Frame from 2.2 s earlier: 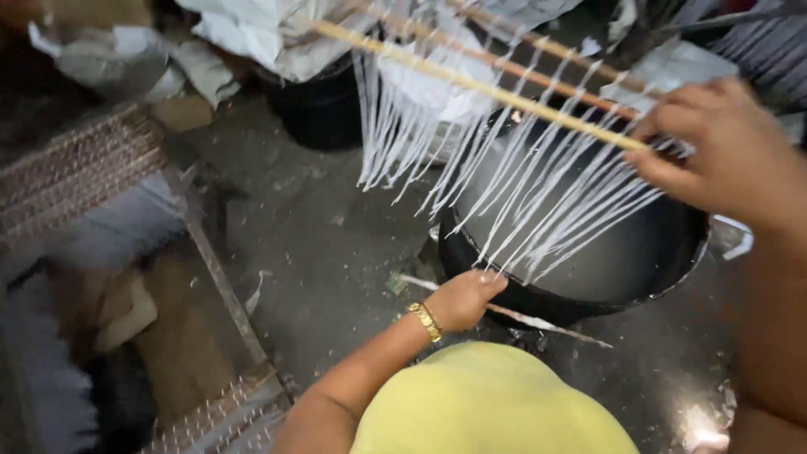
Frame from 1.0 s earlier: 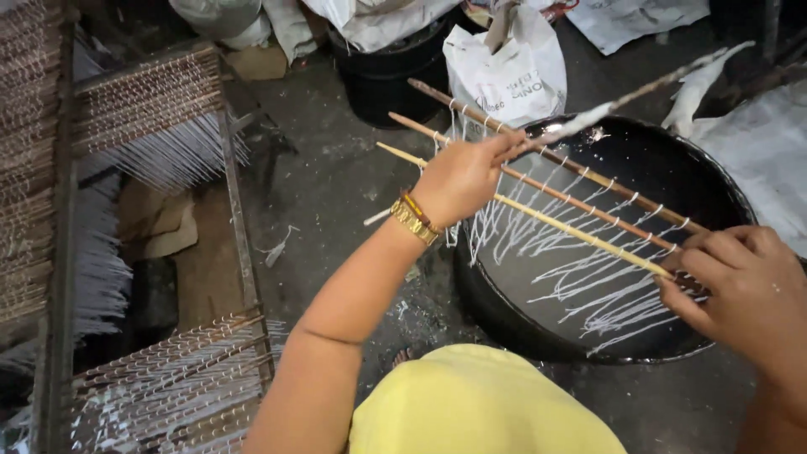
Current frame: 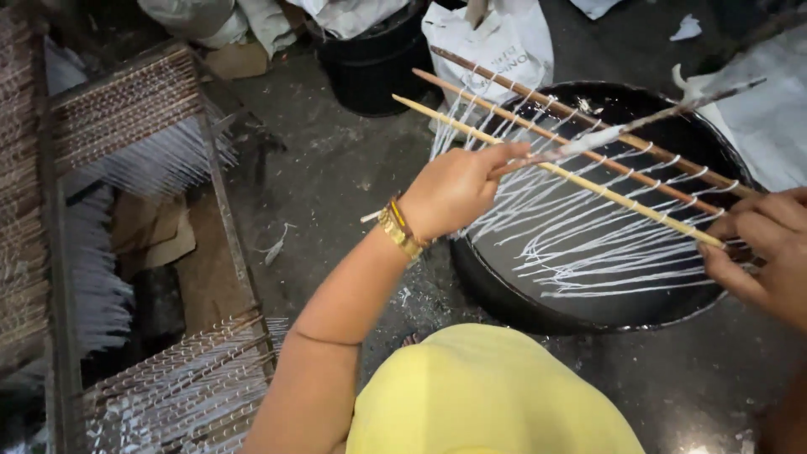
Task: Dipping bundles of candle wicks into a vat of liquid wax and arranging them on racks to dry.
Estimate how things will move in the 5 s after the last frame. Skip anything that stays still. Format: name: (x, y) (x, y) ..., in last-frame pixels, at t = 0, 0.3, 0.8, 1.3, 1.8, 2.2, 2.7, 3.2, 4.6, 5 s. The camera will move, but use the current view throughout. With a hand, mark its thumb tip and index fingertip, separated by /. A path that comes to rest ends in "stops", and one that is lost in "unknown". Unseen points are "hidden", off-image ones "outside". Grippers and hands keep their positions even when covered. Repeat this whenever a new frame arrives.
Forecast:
wax-coated stick: (583, 144) (594, 151) (655, 206) (557, 113) (583, 100) (637, 56) (719, 120) (748, 129) (425, 343) (408, 354)
bundle of wooden rods with wicks: (583, 164) (587, 161) (593, 159) (613, 165) (639, 170) (664, 181) (685, 188) (702, 191) (572, 216) (608, 174)
left hand: (483, 173)/(525, 145) (497, 184)/(532, 135) (555, 212)/(599, 177) (496, 168)/(532, 121) (510, 149)/(539, 112) (536, 113)/(573, 81) (596, 146)/(646, 117) (610, 161)/(668, 116) (433, 378)/(424, 367) (414, 382)/(421, 385)
right hand: (708, 245)/(715, 236) (706, 251)/(716, 243) (716, 265)/(728, 251) (732, 261)/(745, 257) (770, 293)/(777, 280) (789, 300)/(795, 289) outside outside (632, 283)/(642, 274) (692, 225)/(699, 219)

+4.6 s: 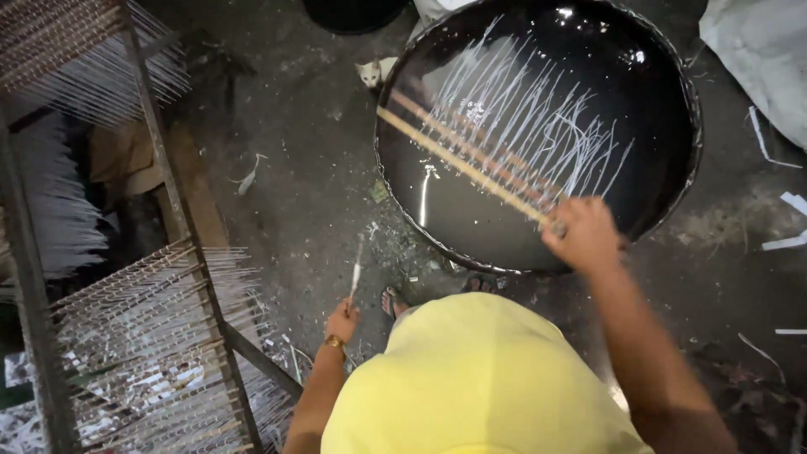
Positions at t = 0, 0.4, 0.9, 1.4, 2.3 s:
wax-coated stick: (356, 275) (335, 285) (416, 206) (392, 233) (371, 243)
bundle of wooden rods with wicks: (492, 154) (522, 107) (513, 114) (509, 120) (514, 122)
left hand: (359, 307)/(354, 297) (338, 310)/(347, 313) (394, 246)/(399, 229) (379, 280)/(384, 267) (354, 291)/(358, 278)
right hand: (542, 227)/(553, 218) (598, 168)/(606, 162) (583, 172)/(589, 163) (571, 176)/(578, 169) (564, 175)/(570, 169)

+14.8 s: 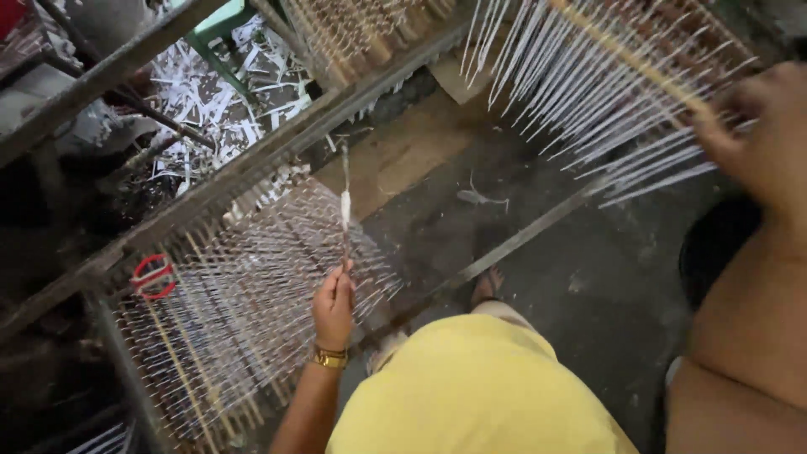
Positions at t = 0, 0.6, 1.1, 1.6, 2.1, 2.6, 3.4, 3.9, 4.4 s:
wax-coated stick: (345, 212) (401, 220) (422, 222) (434, 221) (439, 224) (409, 230) (319, 303) (323, 313) (326, 310)
bundle of wooden rods with wicks: (637, 69) (575, 55) (559, 72) (563, 78) (567, 86) stops
bundle of wooden rods with wicks: hidden hidden hidden hidden hidden hidden (312, 41) (301, 32) (292, 26)
left hand: (343, 276)/(351, 264) (387, 277)/(391, 266) (403, 275)/(406, 269) (414, 270)/(417, 265) (421, 272)/(421, 264) (397, 284)/(402, 271) (320, 343)/(330, 336) (326, 352)/(333, 345) (331, 350)/(333, 343)
right hand: (704, 115)/(719, 111) (612, 99)/(619, 101) (590, 130)/(594, 135) (591, 131)/(599, 138) (585, 138)/(592, 138) (702, 150)/(703, 148) (379, 115)/(382, 116) (336, 72)/(344, 66) (326, 76)/(327, 56)

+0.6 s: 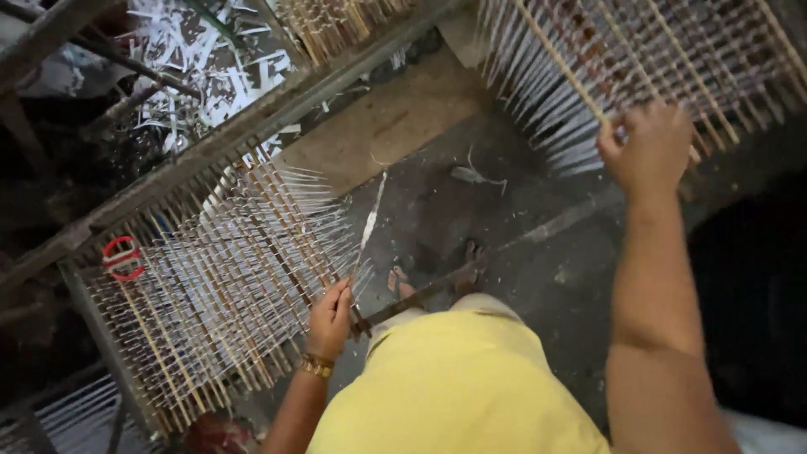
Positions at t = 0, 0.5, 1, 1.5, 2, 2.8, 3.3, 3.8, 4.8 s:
wax-coated stick: (368, 230) (392, 232) (405, 231) (411, 232) (375, 243) (281, 305) (290, 308) (294, 304) (292, 299)
bundle of wooden rods with wicks: (580, 63) (566, 71) (571, 75) (575, 84) (578, 91) stops
bundle of wooden rods with wicks: hidden hidden hidden hidden hidden (284, 10) outside outside outside
left hand: (347, 291)/(354, 277) (364, 289)/(370, 280) (376, 284)/(382, 276) (383, 287)/(387, 275) (354, 301)/(363, 286) (278, 348)/(291, 336) (289, 349)/(298, 340) (293, 347)/(298, 338) (285, 346)/(296, 333)
right hand: (612, 124)/(620, 128) (589, 144)/(593, 149) (592, 142)/(600, 150) (584, 149)/(592, 148) (706, 186)/(708, 183) (358, 102)/(362, 103) (316, 43)/(325, 35) (305, 46)/(306, 22) outside

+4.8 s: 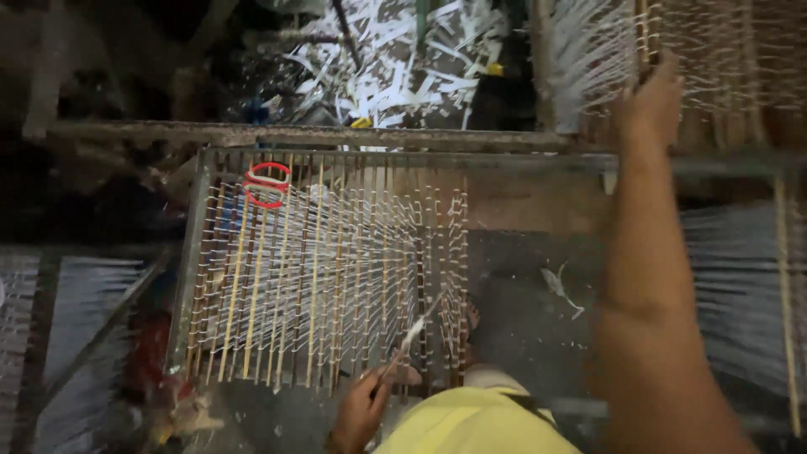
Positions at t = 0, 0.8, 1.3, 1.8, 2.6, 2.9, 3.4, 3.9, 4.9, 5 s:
wax-coated stick: (412, 333) (446, 380) (431, 398) stops
bundle of wooden rods with wicks: (646, 38) (640, 286) (576, 303) (570, 289) (571, 317) (572, 318) (578, 328) stops
left hand: (388, 380)/(393, 367) (390, 411)/(400, 395) (378, 429)/(389, 414) (377, 433)/(385, 421) (379, 431)/(391, 416) (376, 430)/(389, 415) stops
right hand: (628, 92)/(664, 52) (660, 409)/(688, 371) (580, 394)/(602, 369) (563, 371)/(591, 351) (590, 389)/(600, 366) (590, 386)/(596, 370) (591, 388)/(596, 363) (590, 384)/(595, 374) (583, 391)/(586, 364) (582, 387)/(587, 370)

